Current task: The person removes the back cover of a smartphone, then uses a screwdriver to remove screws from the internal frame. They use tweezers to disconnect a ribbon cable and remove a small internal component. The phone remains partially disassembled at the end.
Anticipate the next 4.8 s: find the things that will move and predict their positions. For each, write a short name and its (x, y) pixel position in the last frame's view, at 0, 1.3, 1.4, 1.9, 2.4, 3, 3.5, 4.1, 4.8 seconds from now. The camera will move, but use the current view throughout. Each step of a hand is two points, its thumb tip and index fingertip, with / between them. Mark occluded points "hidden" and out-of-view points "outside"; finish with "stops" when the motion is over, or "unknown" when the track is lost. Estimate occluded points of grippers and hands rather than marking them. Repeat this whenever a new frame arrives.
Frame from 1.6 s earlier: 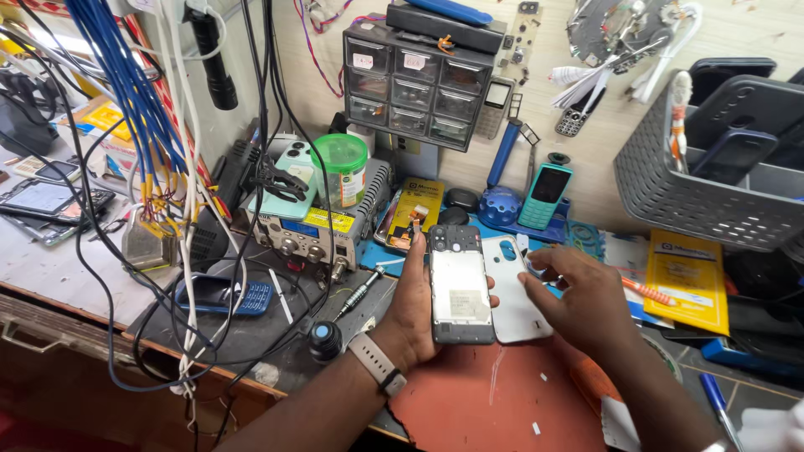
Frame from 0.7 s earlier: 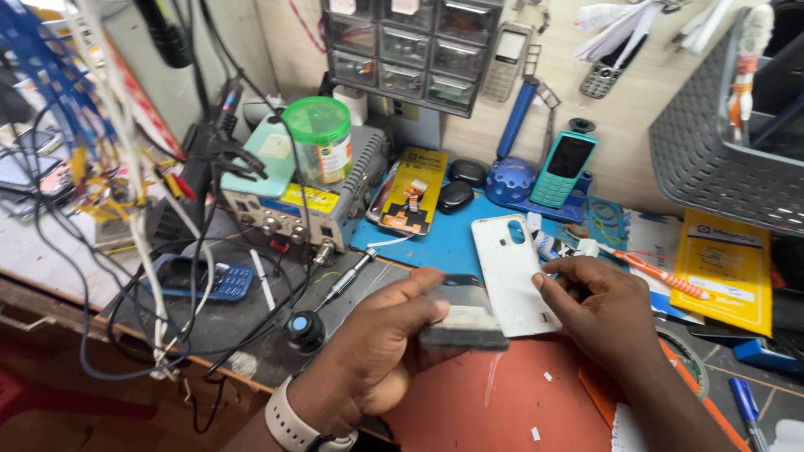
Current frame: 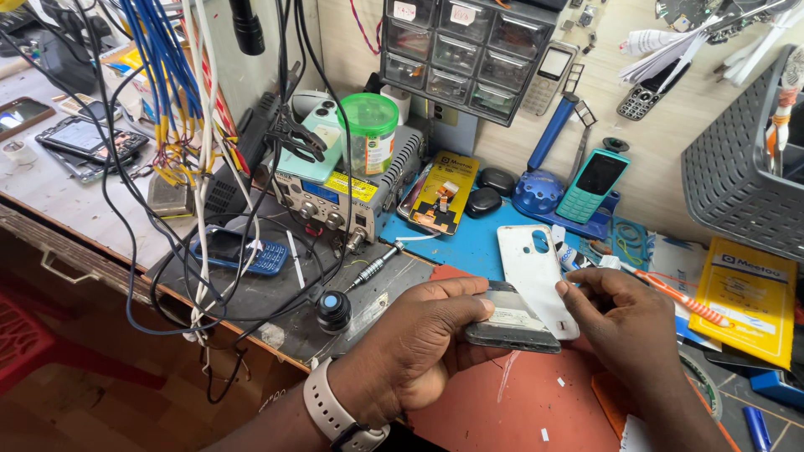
black smartphone with exposed back: (505, 319) (443, 322) (443, 322) (443, 322) (441, 286) (435, 292) (442, 304) (465, 308) (463, 303)
silver precision screwdriver: (373, 267) hidden hidden (499, 271) (541, 291) (514, 310) (516, 309) (509, 316) (511, 315)
left hand: (483, 301)/(502, 295) (407, 278)/(399, 259) (408, 271)/(403, 253) (511, 268)/(501, 249) (479, 385)/(469, 324) stops
right hand: (563, 291)/(573, 281) (598, 282)/(606, 272) (592, 281)/(599, 273) (506, 314)/(504, 268) (532, 324)/(566, 250) (512, 331)/(530, 273) (513, 331)/(529, 271) (508, 339)/(516, 280) (510, 335)/(522, 278)

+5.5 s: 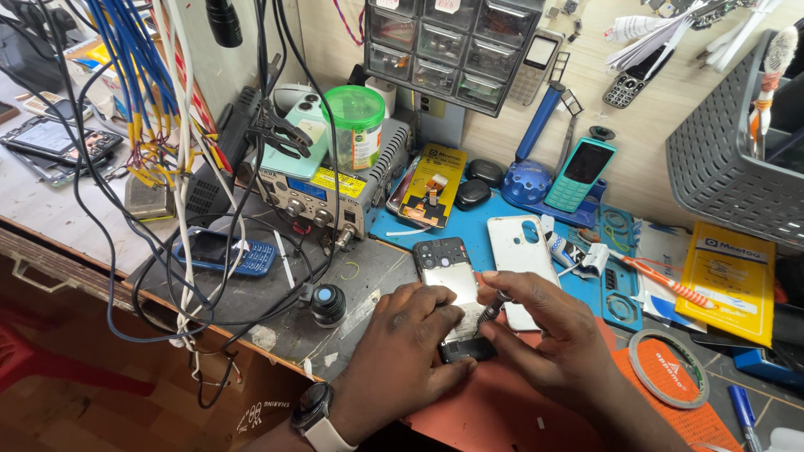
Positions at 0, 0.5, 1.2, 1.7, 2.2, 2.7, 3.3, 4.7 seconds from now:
black smartphone with exposed back: (452, 299) (465, 290) (467, 287) (470, 286) (471, 283) (465, 259) (469, 268) (465, 274)
silver precision screwdriver: (491, 311) (497, 308) (504, 294) (511, 301) (487, 306) (492, 300) (499, 291) (500, 294)
left hand: (469, 372)/(458, 315) (465, 365)/(468, 321) (472, 355)/(465, 302) (470, 353)/(465, 298) (467, 352)/(462, 303) (468, 329)/(453, 299) (487, 328)/(484, 298) (476, 328)/(477, 313)
right hand: (489, 331)/(487, 277) (495, 322)/(495, 266) (505, 312)/(515, 252) (513, 323)/(512, 263) (511, 309)/(509, 260) (499, 284)/(510, 234) (487, 317)/(500, 261) (491, 318)/(508, 249)

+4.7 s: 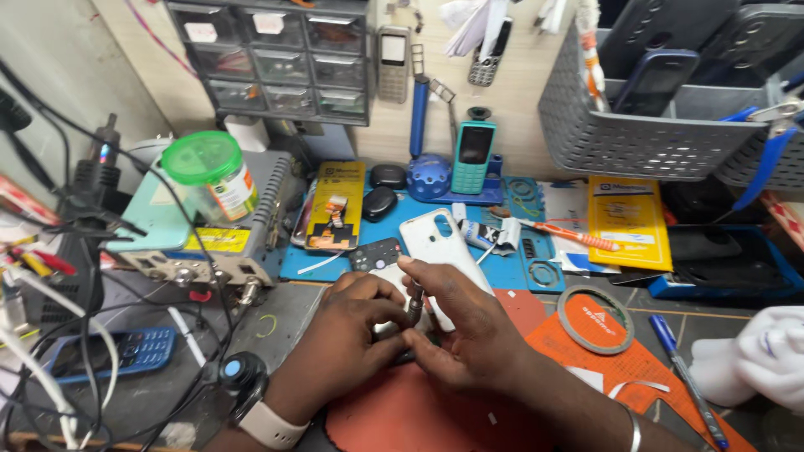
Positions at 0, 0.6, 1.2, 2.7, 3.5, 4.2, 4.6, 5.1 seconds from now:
black smartphone with exposed back: (386, 289) (389, 291) (391, 292) (391, 291) (386, 301) (386, 301) (386, 301) (408, 309)
silver precision screwdriver: (413, 305) (425, 292) (430, 292) (416, 300) (423, 297) (440, 308) (450, 315) (444, 308)
left hand: (407, 342)/(404, 326) (407, 350)/(402, 328) (405, 343)/(405, 329) (393, 338)/(400, 320) (201, 376)/(170, 170) (272, 102)/outside (377, 322)/(369, 240) (418, 377)/(407, 354)
right hand: (413, 330)/(406, 260) (422, 321)/(419, 251) (433, 310)/(430, 244) (416, 322)/(403, 262) (414, 333)/(423, 248) (429, 330)/(411, 299) (449, 340)/(443, 267) (443, 335)/(439, 261)

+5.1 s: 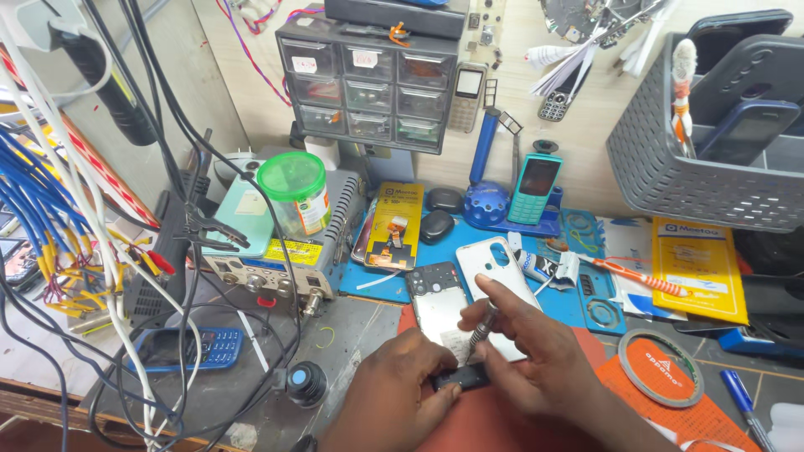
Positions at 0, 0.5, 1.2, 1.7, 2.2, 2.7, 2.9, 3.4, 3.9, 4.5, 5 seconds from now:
silver precision screwdriver: (482, 326) (488, 323) (479, 332) (464, 337) (464, 329) (467, 328) (468, 329) (467, 330) (471, 331) (476, 326) (484, 321)
left hand: (452, 392)/(443, 368) (455, 389)/(451, 366) (423, 349)/(416, 347) (423, 349)/(418, 346) (416, 351)/(421, 340) (399, 343)/(406, 318) (391, 335)/(401, 311) (406, 344)/(416, 328) (410, 345)/(418, 329) (419, 350)/(422, 336) (432, 365)/(430, 343)
right hand: (479, 353)/(482, 281) (489, 351)/(496, 277) (480, 352)/(481, 290) (466, 359)/(456, 295) (460, 355)/(453, 289) (466, 349)/(458, 291) (466, 350)/(459, 288) (466, 353)/(459, 287) (468, 354)/(466, 286) (469, 352)/(469, 283) (486, 347)/(488, 276)

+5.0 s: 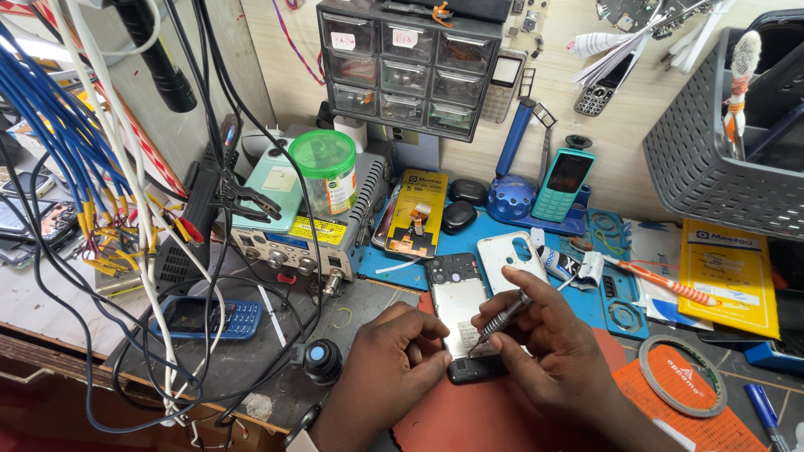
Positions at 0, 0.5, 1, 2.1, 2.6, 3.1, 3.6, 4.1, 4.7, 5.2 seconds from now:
silver precision screwdriver: (500, 320) (509, 323) (499, 334) (488, 344) (490, 340) (490, 343) (491, 338) (498, 331) (520, 325) (507, 339)
left hand: (444, 360)/(443, 337) (444, 356)/(435, 353) (436, 349)/(433, 343) (413, 334)/(426, 317) (417, 334)/(432, 319) (419, 335)/(432, 321) (420, 336)/(433, 322) (431, 344)/(437, 327) (431, 343)/(422, 340) (425, 351)/(423, 338)
right hand: (499, 346)/(507, 275) (507, 349)/(511, 282) (498, 357)/(497, 297) (486, 367)/(477, 304) (488, 358)/(484, 296) (485, 360)/(486, 290) (481, 364)/(487, 288) (495, 359)/(498, 282) (515, 347)/(515, 282) (509, 364)/(497, 304)

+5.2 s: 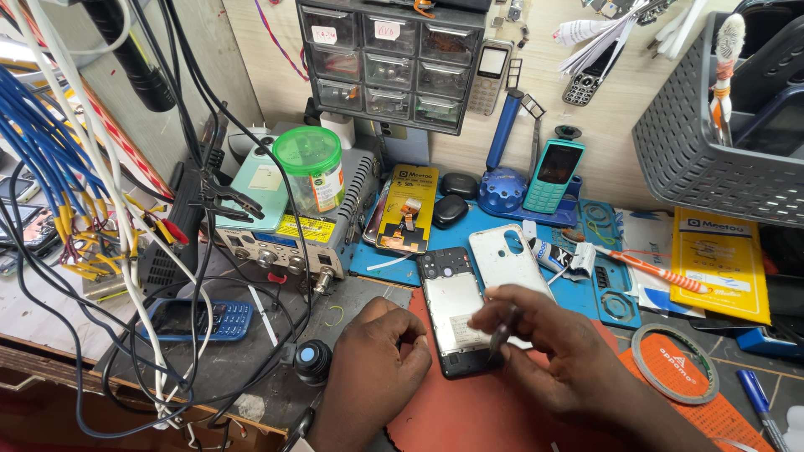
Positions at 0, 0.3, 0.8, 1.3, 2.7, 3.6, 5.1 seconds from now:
silver precision screwdriver: (501, 333) (498, 336) (494, 333) (501, 327) (513, 321) (500, 330) (510, 321)
left hand: (420, 347)/(418, 334) (411, 342)/(417, 332) (397, 337)/(415, 324) (403, 334)/(417, 326) (448, 358)/(444, 344) stops
right hand: (503, 357)/(490, 298) (502, 360)/(485, 297) (491, 353)/(478, 291) (495, 349)/(486, 284) (510, 343)/(503, 283) (489, 358)/(484, 282) (502, 341)/(496, 277)

